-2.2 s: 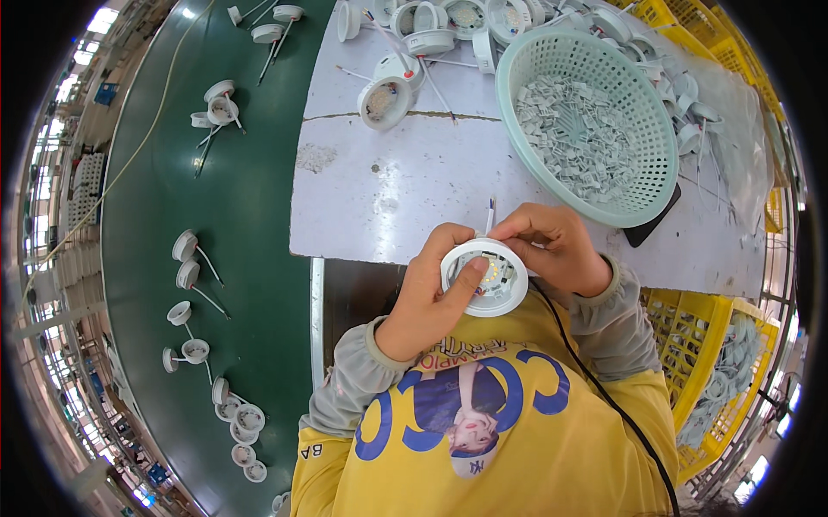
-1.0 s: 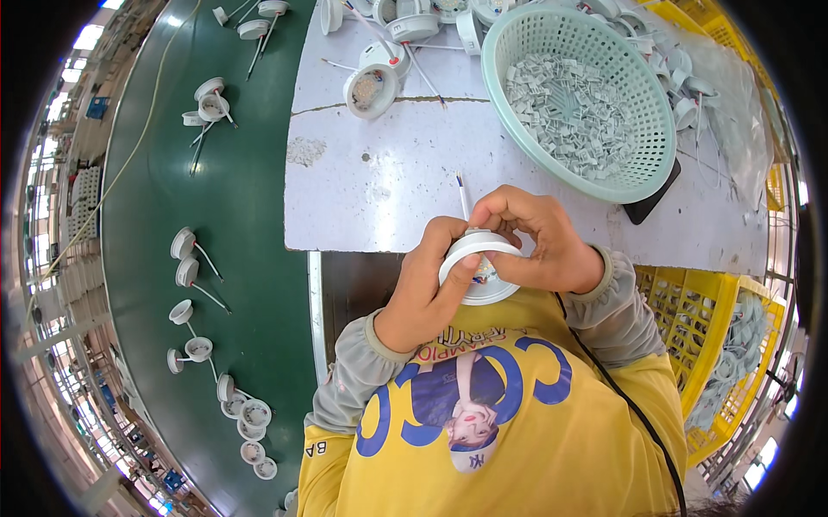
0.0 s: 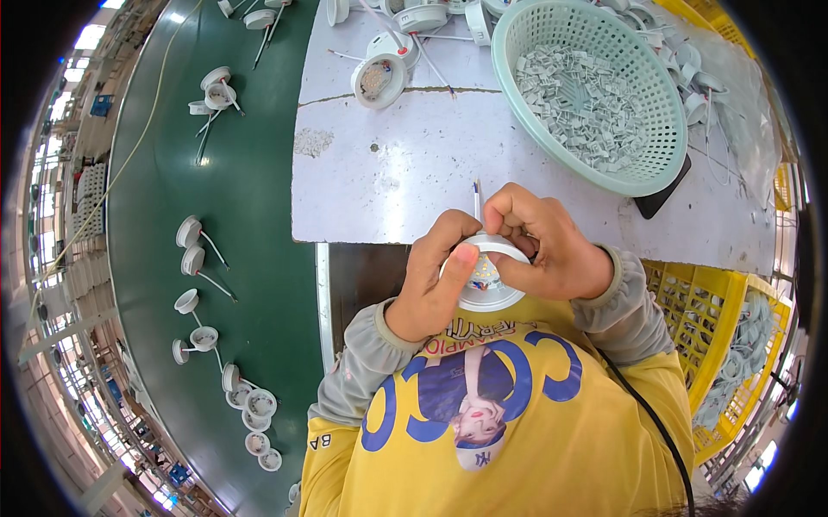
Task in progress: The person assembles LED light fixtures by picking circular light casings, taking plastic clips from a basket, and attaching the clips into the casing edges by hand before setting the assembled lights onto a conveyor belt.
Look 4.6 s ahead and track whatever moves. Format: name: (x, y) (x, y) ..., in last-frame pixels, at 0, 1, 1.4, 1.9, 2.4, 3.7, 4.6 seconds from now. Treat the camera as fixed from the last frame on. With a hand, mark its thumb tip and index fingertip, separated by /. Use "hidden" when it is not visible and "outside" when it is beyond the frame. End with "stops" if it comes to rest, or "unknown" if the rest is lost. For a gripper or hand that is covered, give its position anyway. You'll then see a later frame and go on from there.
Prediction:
white round LED light casing with wire: (488, 273) (492, 282) (489, 290) (486, 280) (491, 277) (488, 290) (506, 308)
left hand: (468, 246)/(480, 243) (454, 262)/(474, 258) (458, 267)/(470, 270) (462, 258)/(469, 261) (464, 256)/(473, 257) (446, 253)/(467, 255) (506, 304)/(496, 263)
right hand: (495, 266)/(500, 231) (499, 278)/(497, 264) (498, 276)/(492, 274) (491, 269)/(487, 262) (497, 264)/(492, 252) (514, 256)/(489, 263) (527, 286)/(513, 279)

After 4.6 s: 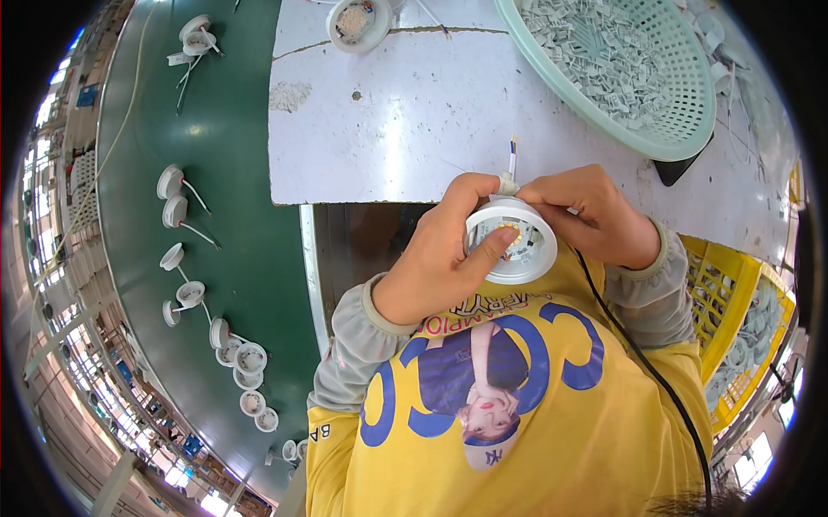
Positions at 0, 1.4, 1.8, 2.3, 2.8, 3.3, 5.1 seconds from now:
white round LED light casing with wire: (511, 240) (507, 247) (504, 259) (504, 259) (483, 237) (429, 286) hidden
left hand: (511, 235)/(498, 188) (488, 216)/(486, 223) (487, 227)/(481, 239) (483, 230)/(480, 243) (465, 222)/(467, 210) (451, 246)/(440, 224) (188, 217)/(188, 210)
right hand: (535, 215)/(519, 206) (512, 234)/(519, 227) (508, 247)/(518, 241) (503, 249)/(514, 243) (493, 242)/(503, 226) (461, 268)/(437, 245) (776, 326)/(777, 320)

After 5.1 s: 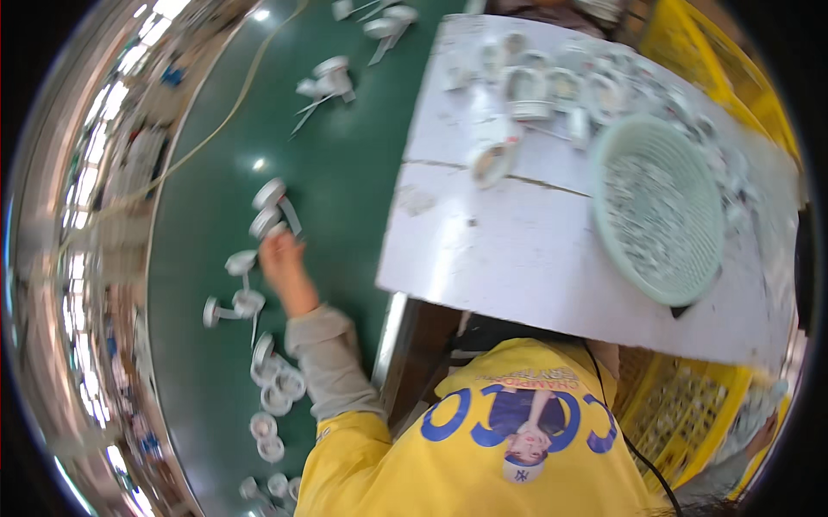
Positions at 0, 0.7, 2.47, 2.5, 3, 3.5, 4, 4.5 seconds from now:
white round LED light casing with wire: (267, 224) (257, 227) (464, 273) (464, 274) (472, 272) (537, 313) (549, 317) (528, 323)
small white plastic clip: hidden hidden (575, 303) (575, 302) (575, 310) (570, 301) (564, 300) (557, 299)
left hand: (283, 238)/(282, 233) (250, 229)/(240, 227) (448, 260)/(446, 238) (448, 262)/(447, 236) (463, 273)/(455, 258) (525, 295)/(526, 289) (549, 311)/(547, 299) (528, 316)/(524, 283)
right hand: (776, 405)/(778, 401) (669, 222)/(662, 205) (585, 305)/(574, 298) (586, 305)/(575, 297) (584, 313)/(581, 305) (576, 297)/(577, 292) (573, 290)/(564, 288) (561, 294)/(558, 292)

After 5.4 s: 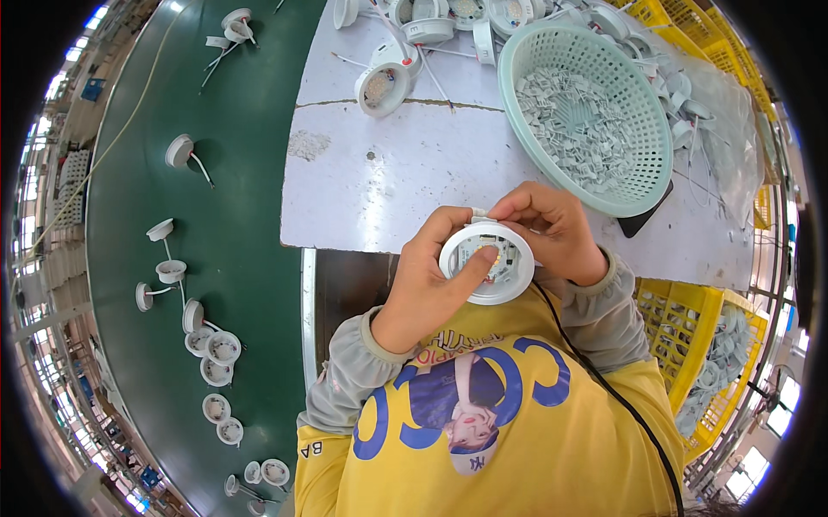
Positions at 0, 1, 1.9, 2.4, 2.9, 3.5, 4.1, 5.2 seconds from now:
white round LED light casing with wire: (486, 262) (491, 267) (479, 274) (479, 281) (477, 280) (450, 279) (395, 306) (444, 279)
left hand: (495, 253)/(482, 224) (495, 259)/(476, 237) (467, 245)/(472, 243) (467, 255)/(470, 253) (462, 254)/(466, 249) (426, 262)/(437, 230) (379, 249)/(394, 248) (428, 244)/(442, 237)
right hand: (502, 231)/(494, 216) (517, 248)/(505, 226) (486, 263)/(493, 232) (486, 266)/(490, 243) (485, 271)/(489, 239) (463, 286)/(474, 242) (434, 298)/(421, 278) (505, 295)/(495, 263)

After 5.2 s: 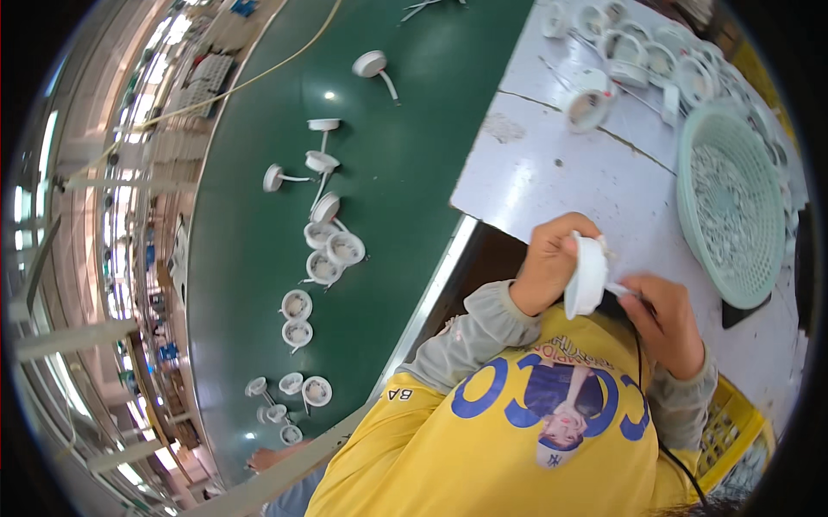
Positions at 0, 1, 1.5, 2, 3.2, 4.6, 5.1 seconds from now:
white round LED light casing with wire: (344, 249) (329, 248) (384, 200) (536, 170) (564, 224) (621, 301) (628, 308)
small white plastic clip: hidden hidden hidden hidden (695, 240) (644, 265) hidden
left hand: (589, 238)/(596, 240) (333, 244)/(309, 241) (377, 199)/(368, 192) (528, 162)/(521, 151) (567, 194)/(567, 189) (633, 291)/(633, 281) (641, 299)/(639, 278)
right hand: (625, 311)/(629, 279) (757, 244)/(758, 227) (711, 224)/(708, 218) (720, 229)/(715, 222) (699, 253)/(705, 237) (642, 280)/(641, 251) (653, 289)/(655, 276)

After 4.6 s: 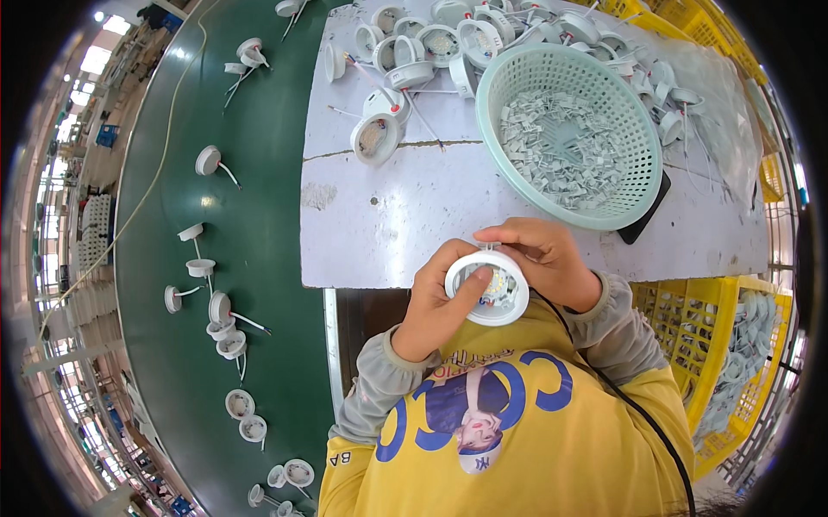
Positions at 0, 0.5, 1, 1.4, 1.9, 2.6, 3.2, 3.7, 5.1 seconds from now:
white round LED light casing with wire: (488, 287) (500, 289) (503, 293) (507, 295) (500, 295) (492, 304) (490, 311) (484, 312) (442, 341)
left hand: (488, 276)/(487, 265) (500, 280)/(492, 259) (505, 285)/(496, 263) (507, 288)/(493, 265) (492, 283)/(487, 272) (476, 280)/(484, 284) (473, 287)/(483, 289) (465, 288)/(472, 292) (446, 306)/(440, 303)
right hand: (497, 260)/(480, 236) (517, 260)/(512, 247) (519, 267)/(512, 254) (532, 279)/(517, 256) (505, 286)/(500, 257) (498, 293)/(504, 270) (496, 303)/(500, 277) (488, 300)/(489, 276) (469, 363)/(471, 332)

